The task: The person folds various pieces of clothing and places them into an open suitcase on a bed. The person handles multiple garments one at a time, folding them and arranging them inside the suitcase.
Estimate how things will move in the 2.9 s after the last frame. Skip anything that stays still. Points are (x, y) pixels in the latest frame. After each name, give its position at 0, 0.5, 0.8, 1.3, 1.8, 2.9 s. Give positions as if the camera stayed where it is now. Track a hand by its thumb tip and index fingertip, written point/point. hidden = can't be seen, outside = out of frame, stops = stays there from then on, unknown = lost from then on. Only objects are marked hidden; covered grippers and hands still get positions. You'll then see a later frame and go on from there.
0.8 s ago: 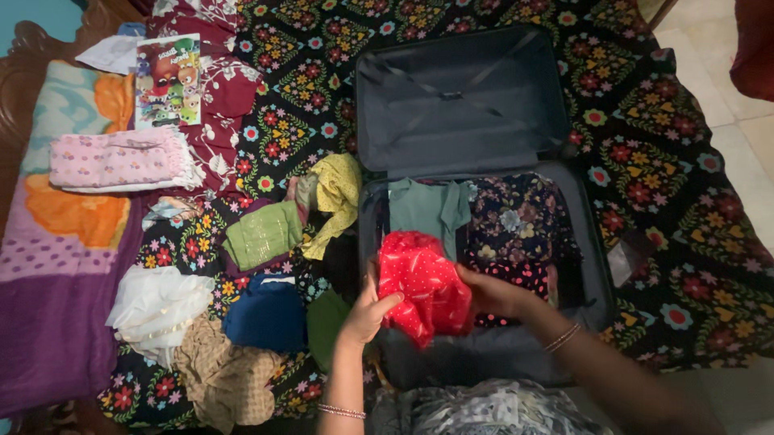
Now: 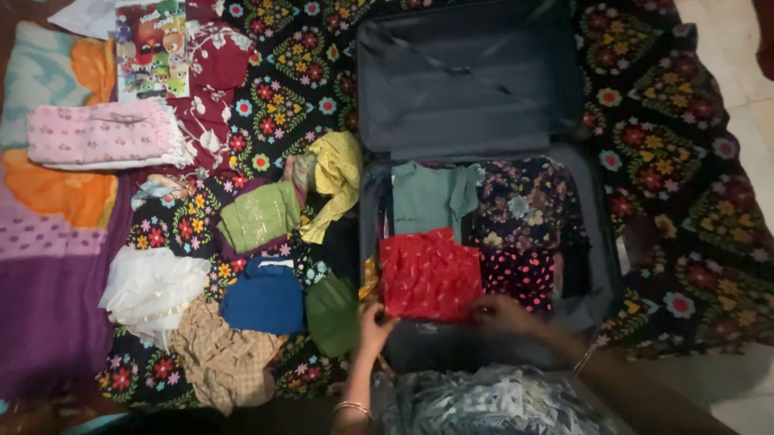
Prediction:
red patterned garment: (431, 277) (431, 282) (433, 286) (437, 291) (440, 301) (444, 300)
left hand: (398, 315)/(385, 305) (410, 315)/(397, 310) (407, 317)/(398, 312) (412, 314)/(396, 274) (422, 296)/(432, 274) (449, 323)/(432, 281)
right hand: (470, 313)/(460, 306) (455, 307)/(456, 284) (467, 316)/(459, 282) (466, 318)/(462, 277) (461, 308)/(444, 271) (405, 227)/(422, 171)

